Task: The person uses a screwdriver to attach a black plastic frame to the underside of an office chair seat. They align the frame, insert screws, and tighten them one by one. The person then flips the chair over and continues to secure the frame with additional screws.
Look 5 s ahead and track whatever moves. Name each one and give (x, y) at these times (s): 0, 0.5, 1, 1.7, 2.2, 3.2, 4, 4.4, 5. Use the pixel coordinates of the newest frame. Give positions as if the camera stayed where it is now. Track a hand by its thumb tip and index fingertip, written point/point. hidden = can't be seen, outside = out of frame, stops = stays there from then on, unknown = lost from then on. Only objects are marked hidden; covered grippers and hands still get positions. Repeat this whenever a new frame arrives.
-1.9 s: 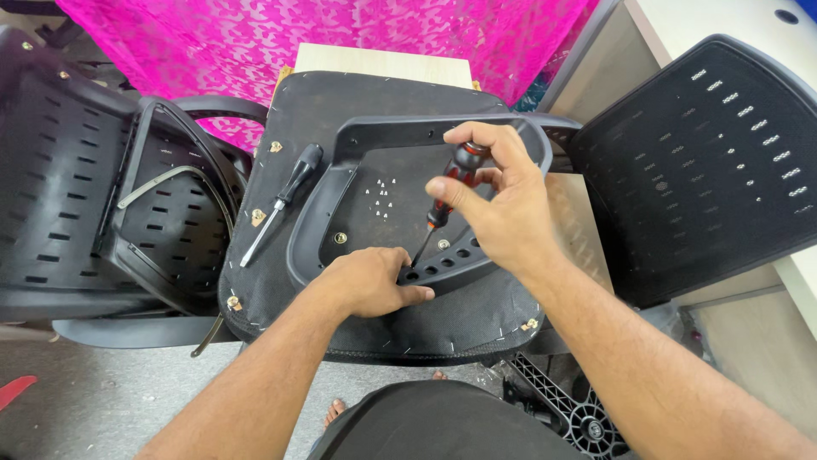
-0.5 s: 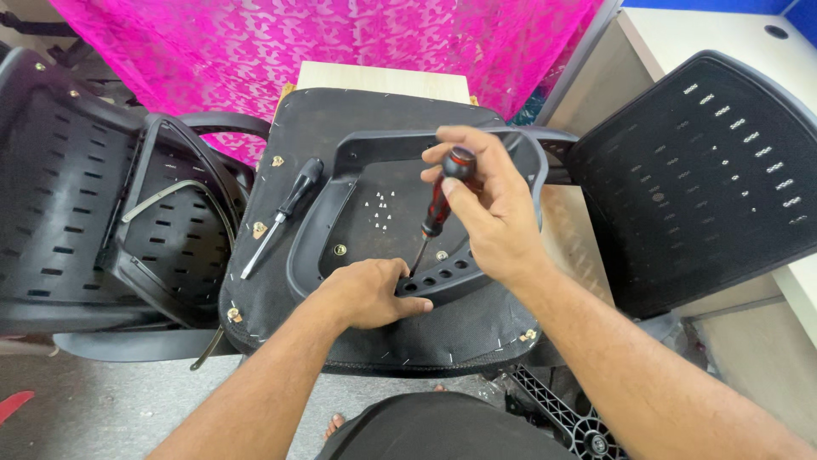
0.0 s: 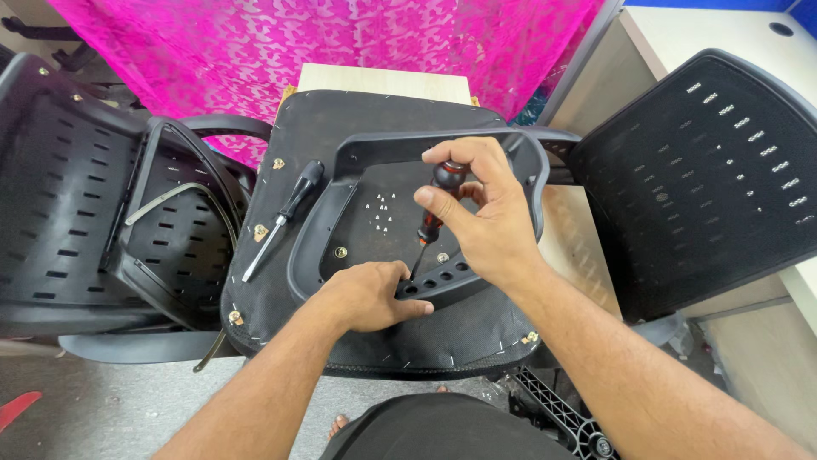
red and black screwdriver: (434, 215) (438, 209) (436, 216) (437, 216) (437, 215) (479, 197) (536, 216) (548, 215) (551, 204)
left hand: (429, 313)/(400, 281) (428, 313)/(399, 279) (426, 314)/(398, 279) (428, 315)/(399, 281) (427, 314)/(398, 280) (408, 287)/(405, 280) (405, 241)/(401, 236) (399, 233)/(394, 227) (481, 311)/(448, 265)
right hand: (425, 195)/(433, 157) (451, 186)/(441, 146) (436, 195)/(441, 151) (440, 192)/(443, 147) (434, 196)/(445, 145) (500, 181)/(509, 131) (562, 196)/(590, 161) (574, 195)/(600, 160) (583, 179)/(611, 142)

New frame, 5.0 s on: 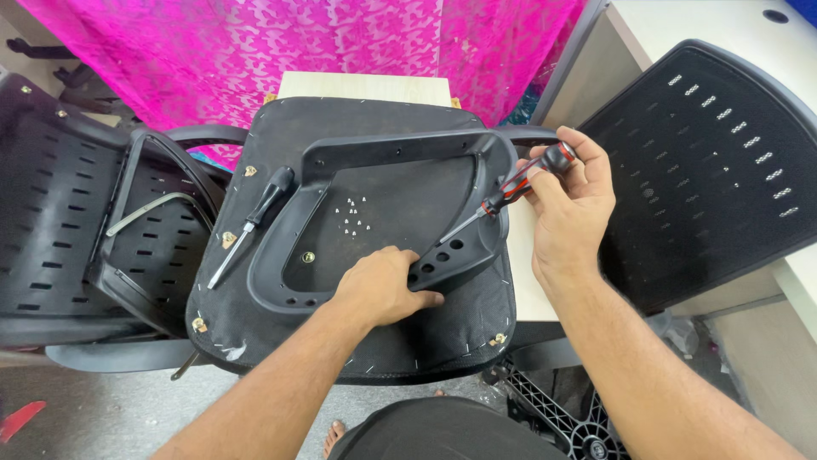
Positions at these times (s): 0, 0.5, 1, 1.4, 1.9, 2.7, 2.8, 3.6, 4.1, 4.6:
red and black screwdriver: (506, 195) (512, 205) (513, 202) (472, 209) (457, 213) (456, 208) (455, 208) (456, 211) (447, 206) (454, 205)
black plastic armrest frame: (383, 222) (382, 227) (379, 228) (368, 228) stops
left hand: (442, 302)/(414, 259) (418, 319)/(408, 267) (420, 322)/(399, 271) (454, 311)/(416, 266) (450, 310)/(416, 263) (452, 310)/(418, 261) (451, 310)/(417, 262) (453, 311)/(413, 269) stops
right hand: (535, 170)/(561, 133) (541, 178)/(568, 145) (531, 175)/(556, 137) (479, 188)/(500, 149) (456, 193)/(478, 156) (456, 194)/(468, 151) (460, 194)/(466, 149) (457, 191)/(460, 154) (447, 183)/(450, 141) (454, 176)/(449, 142)

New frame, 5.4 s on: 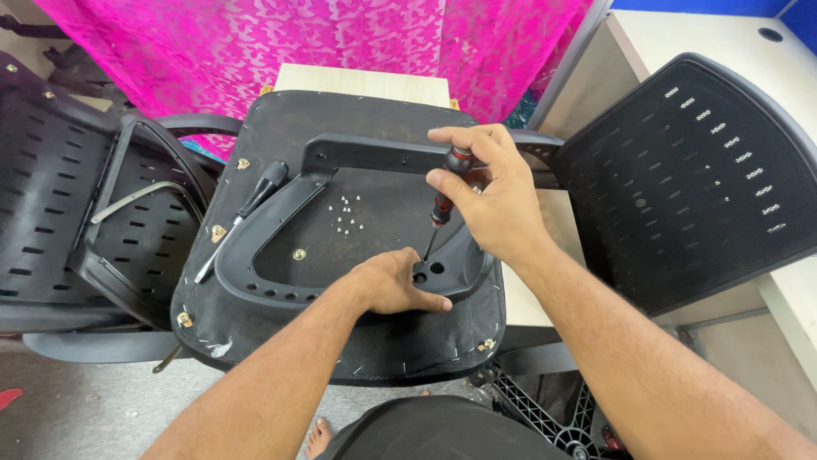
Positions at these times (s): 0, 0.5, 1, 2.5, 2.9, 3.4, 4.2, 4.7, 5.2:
red and black screwdriver: (444, 203) (442, 200) (446, 197) (468, 185) (564, 171) (577, 175) (597, 173) (590, 177) (570, 188)
black plastic armrest frame: (364, 222) (365, 221) (363, 221) (362, 224) (365, 226) (365, 226) (366, 228) (367, 205) (369, 201)
left hand: (447, 312)/(408, 262) (446, 310)/(407, 258) (446, 310)/(408, 261) (420, 262)/(418, 254) (399, 238)/(397, 232) (377, 221)/(369, 212) (474, 296)/(432, 239) (428, 318)/(422, 250) (361, 319)/(401, 262)
right hand: (436, 184)/(440, 140) (445, 181)/(439, 140) (450, 177)/(443, 127) (478, 159)/(488, 110) (595, 147)/(633, 107) (605, 155)/(640, 116) (630, 152)/(677, 113) (624, 159)/(671, 121) (605, 169)/(654, 132)

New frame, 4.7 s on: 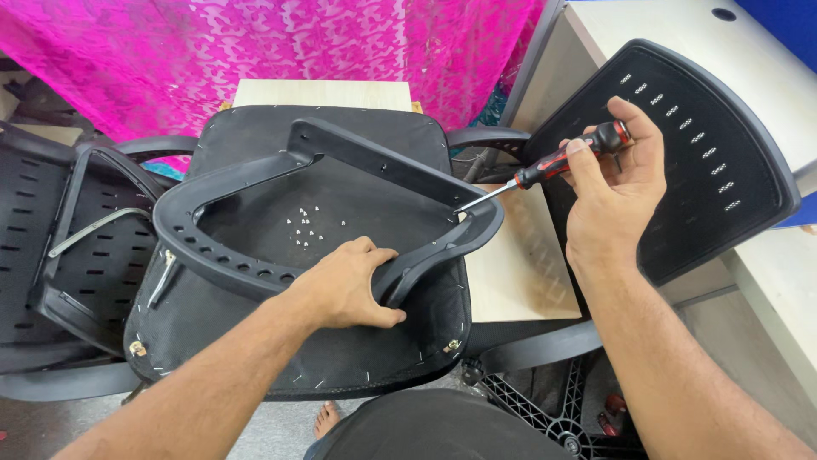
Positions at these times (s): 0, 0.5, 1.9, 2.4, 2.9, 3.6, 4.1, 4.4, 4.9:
red and black screwdriver: (541, 169) (521, 181) (387, 263) (388, 260) (386, 263) (387, 267) (387, 267) (382, 266) (390, 272)
black plastic armrest frame: (327, 215) (329, 210) (317, 225) (309, 217) (304, 216) (303, 217) (304, 217) (303, 216) (309, 221)
left hand: (397, 322)/(390, 254) (330, 329)/(369, 268) (351, 340)/(355, 290) (352, 340)/(356, 290) (354, 341)/(357, 289) (354, 342)/(359, 289) (355, 342)/(358, 289) (354, 344)/(358, 288) (337, 339)/(358, 293)
right hand: (571, 148)/(612, 107) (552, 160)/(594, 119) (385, 255)/(400, 207) (382, 250)/(419, 216) (383, 251)/(422, 218) (386, 256)/(429, 221) (383, 255)/(424, 222) (390, 263)/(413, 213) (401, 253)/(414, 216)

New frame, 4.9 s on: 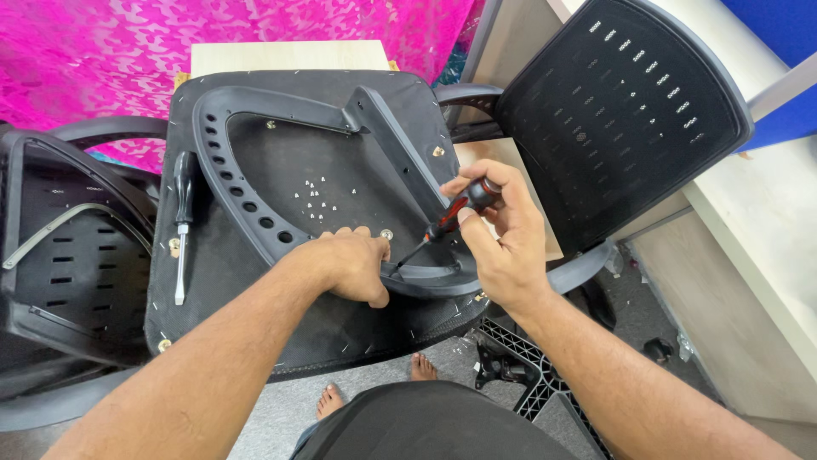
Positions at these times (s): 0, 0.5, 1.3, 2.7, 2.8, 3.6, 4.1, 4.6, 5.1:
red and black screwdriver: (443, 226) (440, 220) (431, 210) (432, 212) (432, 213) (435, 210) (460, 194) (523, 182) (517, 187)
right hand: (450, 206)/(463, 167) (434, 204)/(448, 162) (441, 196)/(449, 145) (439, 193)/(438, 154) (430, 193)/(437, 151) (454, 204)/(445, 152) (482, 190)/(482, 131) (556, 173)/(582, 123) (546, 177)/(569, 129)

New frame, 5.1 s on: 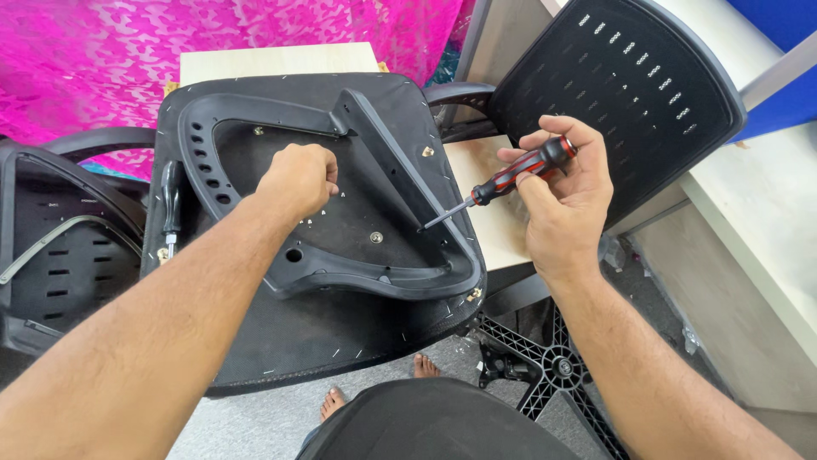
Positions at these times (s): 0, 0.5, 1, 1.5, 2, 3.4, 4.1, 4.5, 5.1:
red and black screwdriver: (498, 185) (514, 181) (520, 176) (524, 183) (519, 184) (498, 234) (492, 241) (483, 237) (482, 237)
left hand: (332, 192)/(328, 186) (316, 173)/(311, 161) (326, 189)/(331, 181) (304, 177)/(311, 175) (318, 171)/(325, 169) (395, 317)/(416, 266) (391, 319)/(416, 266) stops
right hand: (527, 174)/(547, 125) (544, 171)/(569, 119) (554, 168)/(583, 112) (556, 173)/(581, 124) (549, 174)/(573, 125) (505, 227)/(529, 185) (498, 236)/(532, 198) (500, 238)/(523, 187) (498, 228)/(506, 190)

